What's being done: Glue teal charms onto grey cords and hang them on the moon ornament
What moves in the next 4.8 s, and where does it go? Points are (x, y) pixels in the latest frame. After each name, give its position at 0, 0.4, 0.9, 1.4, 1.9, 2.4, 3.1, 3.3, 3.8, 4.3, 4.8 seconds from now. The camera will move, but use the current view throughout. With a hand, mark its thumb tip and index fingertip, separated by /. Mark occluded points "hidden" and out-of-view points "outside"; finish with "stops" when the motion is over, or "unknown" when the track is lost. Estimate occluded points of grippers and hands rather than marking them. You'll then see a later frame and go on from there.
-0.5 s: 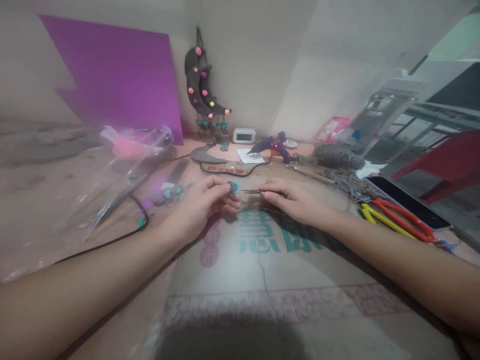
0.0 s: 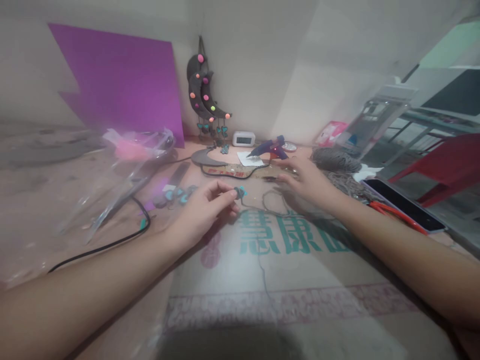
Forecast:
teal charm with short grey cord: (240, 193) (245, 197) (247, 201) (248, 201) (248, 204) stops
left hand: (241, 192)/(233, 197) (239, 197)/(237, 202) (240, 202)/(239, 206) (244, 202)/(241, 207) (246, 203)/(244, 209) (247, 208)/(248, 214) (250, 209)/(252, 209) (253, 213)/(253, 211) (250, 212)/(251, 212) (246, 208)/(248, 212) (246, 208)/(249, 212)
right hand: (278, 176)/(275, 167) (241, 222)/(255, 206) (257, 203)/(256, 207) (252, 203)/(250, 206) (250, 207)/(251, 210) (255, 204)/(259, 210) (254, 203)/(256, 209) (254, 203)/(257, 211) (253, 204)/(258, 213) (258, 201)/(253, 205) (250, 204)/(252, 205)

